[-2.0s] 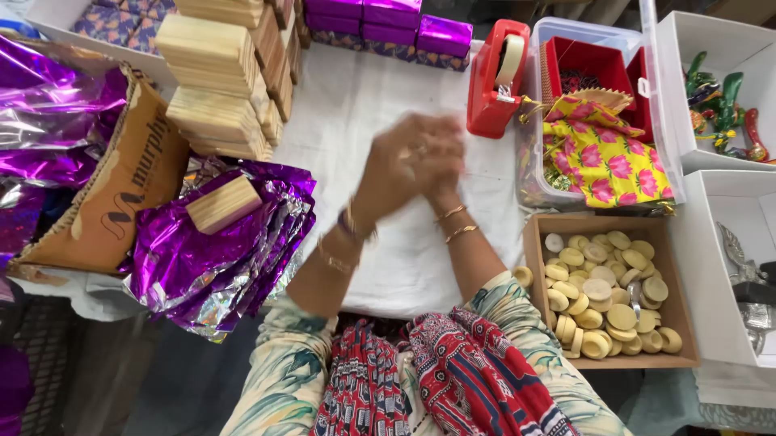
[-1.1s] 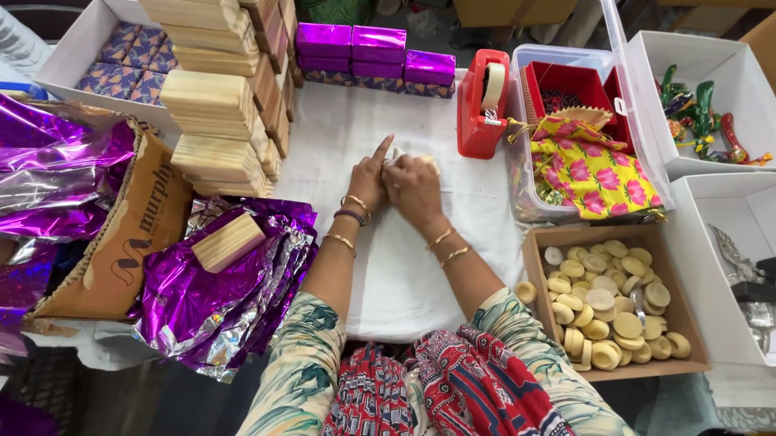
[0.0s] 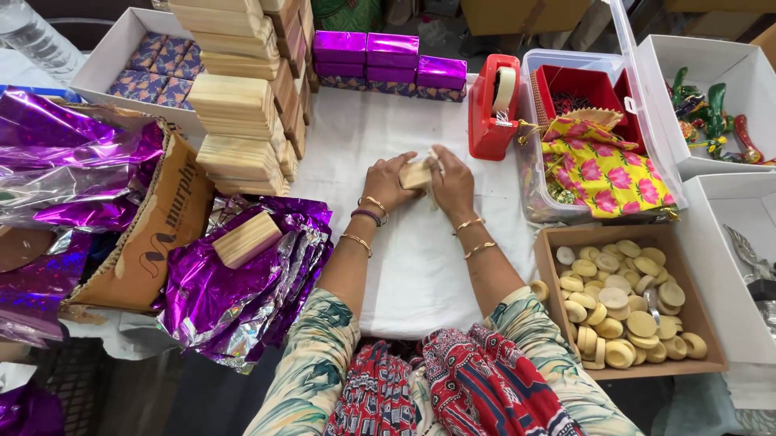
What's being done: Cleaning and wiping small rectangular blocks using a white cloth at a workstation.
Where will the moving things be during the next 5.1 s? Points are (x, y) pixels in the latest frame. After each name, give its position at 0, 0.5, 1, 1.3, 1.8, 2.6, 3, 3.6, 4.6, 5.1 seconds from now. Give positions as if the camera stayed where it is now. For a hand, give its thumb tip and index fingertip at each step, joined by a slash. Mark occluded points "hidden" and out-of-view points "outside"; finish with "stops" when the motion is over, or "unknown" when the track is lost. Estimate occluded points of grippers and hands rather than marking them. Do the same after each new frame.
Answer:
pale wooden block: (416, 176) (427, 182) (421, 181) (418, 184) (422, 178) (413, 184) (434, 163) (419, 180) stops
small white cloth: (432, 159) (439, 154) (433, 152) (427, 153) (435, 151) hidden hidden hidden (439, 162) (448, 161)
left hand: (422, 194)/(413, 152) (434, 204)/(426, 174) (429, 199)/(421, 165) (423, 202)/(419, 170) (427, 195)/(420, 167) (417, 195)/(415, 171) (416, 192)/(415, 169) (423, 199)/(418, 167) (431, 200)/(417, 172) (424, 205)/(412, 153)
right hand: (430, 157)/(433, 146) (435, 151)/(440, 143) (423, 161)/(431, 143) (418, 169)/(419, 151) (434, 155)/(439, 138) (414, 170)/(411, 151) (396, 181)/(389, 164) (427, 160)/(426, 142) (433, 164)/(436, 152) (438, 154)/(443, 157)

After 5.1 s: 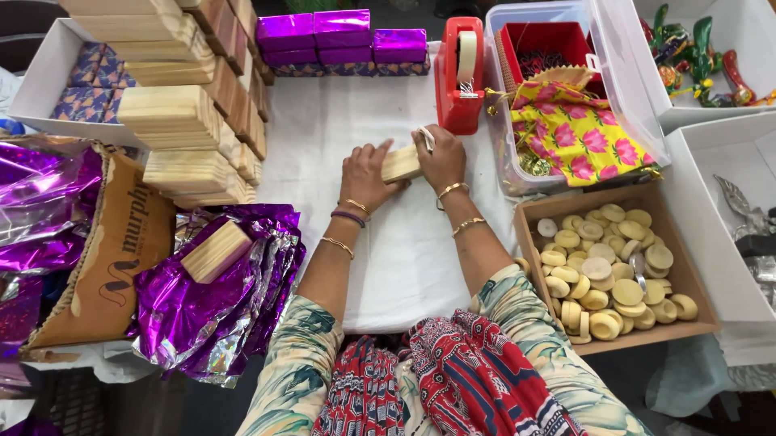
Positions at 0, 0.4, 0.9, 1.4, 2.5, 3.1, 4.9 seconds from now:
pale wooden block: (401, 163) (363, 142) (348, 143) (364, 140) (395, 150) (400, 144) (358, 147)
small white cloth: (427, 139) (376, 164) (368, 169) (374, 146) (426, 134) (418, 130) (370, 154)
left hand: (407, 188)/(388, 135) (365, 140)/(368, 134) (348, 146)/(346, 129) (358, 142)/(362, 126) (398, 149)/(388, 138) (381, 138)/(394, 129) unknown
right hand: (415, 133)/(421, 135) (372, 161)/(368, 142) (366, 166)/(364, 138) (374, 153)/(372, 124) (425, 121)/(416, 120) (429, 130)/(428, 110) (373, 176)/(357, 157)

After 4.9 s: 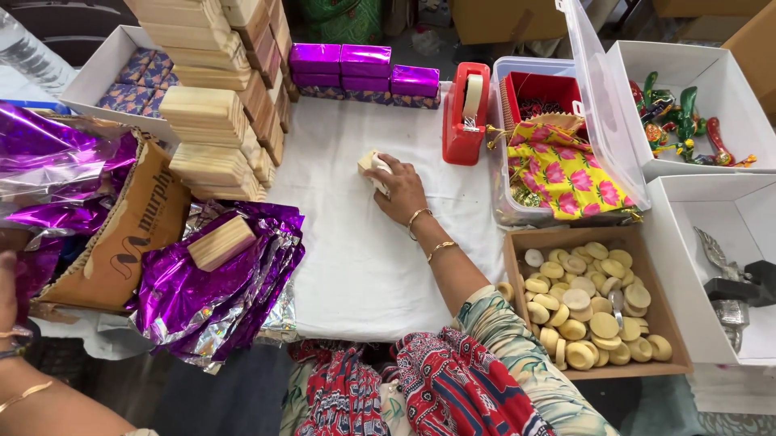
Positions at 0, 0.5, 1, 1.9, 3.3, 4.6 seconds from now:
pale wooden block: (370, 165) (371, 164) (369, 165) (365, 163) (402, 167) hidden
small white cloth: (380, 173) (381, 174) (380, 174) (379, 168) (410, 156) (379, 163)
right hand: (380, 193)/(368, 173) (380, 193)/(367, 174) (379, 194)/(366, 175) (376, 190)/(367, 166) (398, 179)/(407, 147) (378, 191)/(374, 158)

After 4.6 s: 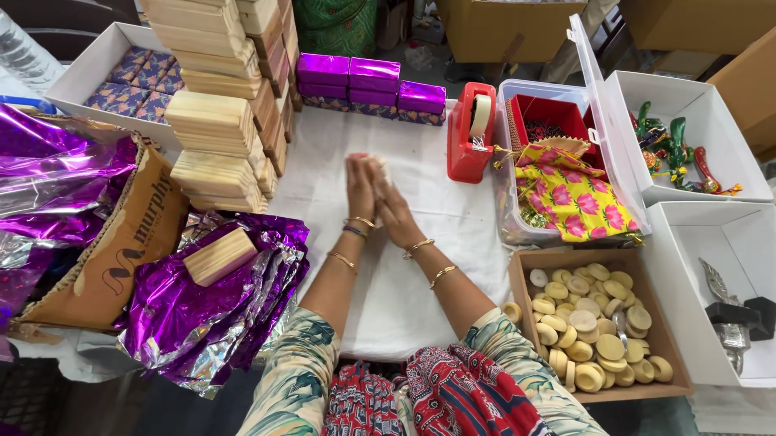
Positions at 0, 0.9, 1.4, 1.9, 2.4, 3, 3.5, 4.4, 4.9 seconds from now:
pale wooden block: hidden (366, 173) (418, 182) (418, 193) (420, 193) (419, 188) (419, 188) (364, 162) (367, 162)
small white cloth: (380, 170) (389, 175) (451, 164) (439, 154) (432, 161) (434, 162) (431, 165) (382, 188) (383, 188)
left hand: (355, 161)/(370, 159) (375, 164)/(375, 160) (416, 186)/(400, 162) (405, 178)/(402, 165) (405, 172)/(413, 165) (413, 175)/(413, 164) (407, 175)/(407, 162) (367, 165)/(353, 150) (372, 163)/(359, 149)
right hand: (378, 198)/(375, 164) (389, 187)/(395, 161) (444, 167)/(459, 149) (429, 167)/(447, 141) (428, 172)/(425, 149) (437, 167)/(439, 145) (434, 169)/(437, 144) (391, 185)/(389, 163) (398, 184)/(396, 161)

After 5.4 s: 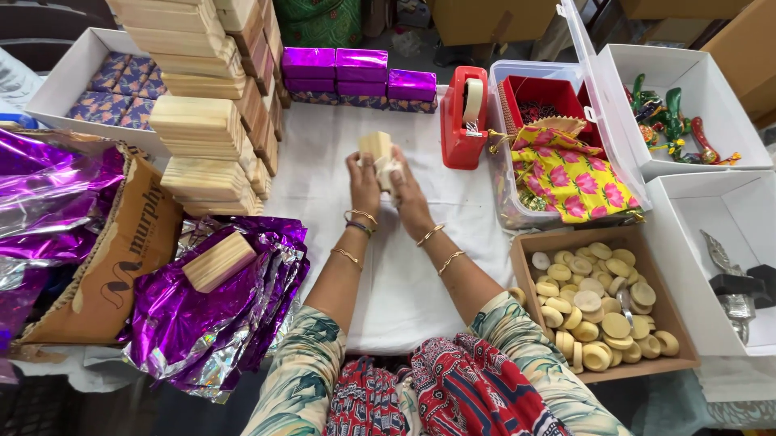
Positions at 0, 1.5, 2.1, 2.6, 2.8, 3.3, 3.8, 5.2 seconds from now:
pale wooden block: (377, 153) (399, 167) (392, 177) (365, 161) (408, 186) (380, 169) (359, 169) (379, 142)
small white cloth: (389, 172) (411, 157) (390, 175) (378, 188) (417, 164) (386, 192) (375, 200) (403, 160)
left hand: (372, 159)/(369, 152) (402, 165)/(396, 161) (381, 163)/(382, 152) (353, 152)/(353, 144) (398, 166)/(397, 155) (365, 162)/(363, 151) (347, 159)/(353, 152) outside
right hand: (403, 168)/(399, 147) (413, 161)/(415, 140) (395, 166)/(397, 137) (382, 182)/(385, 159) (422, 161)/(419, 146) (392, 183)/(390, 166) (380, 193)/(383, 170) (390, 168)/(401, 138)

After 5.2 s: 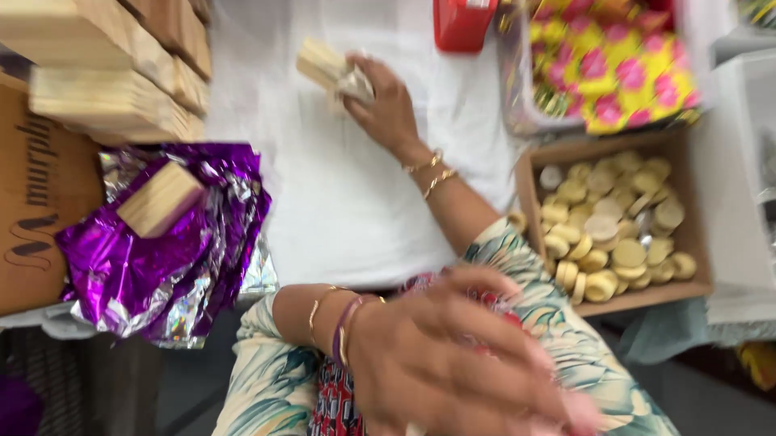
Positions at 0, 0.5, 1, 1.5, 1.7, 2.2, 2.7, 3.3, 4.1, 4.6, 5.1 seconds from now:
pale wooden block: (323, 65) (336, 98) (347, 125) (356, 148) (315, 118) (336, 130) (337, 130) (378, 124) (349, 102) (333, 100) (319, 98)
small white cloth: (353, 86) (343, 84) (334, 83) (353, 115) (335, 144) (347, 138) (344, 130) (406, 96) (359, 106) (352, 123) (342, 118)
left hand: outside/(521, 409) (436, 431)/(458, 422) unknown

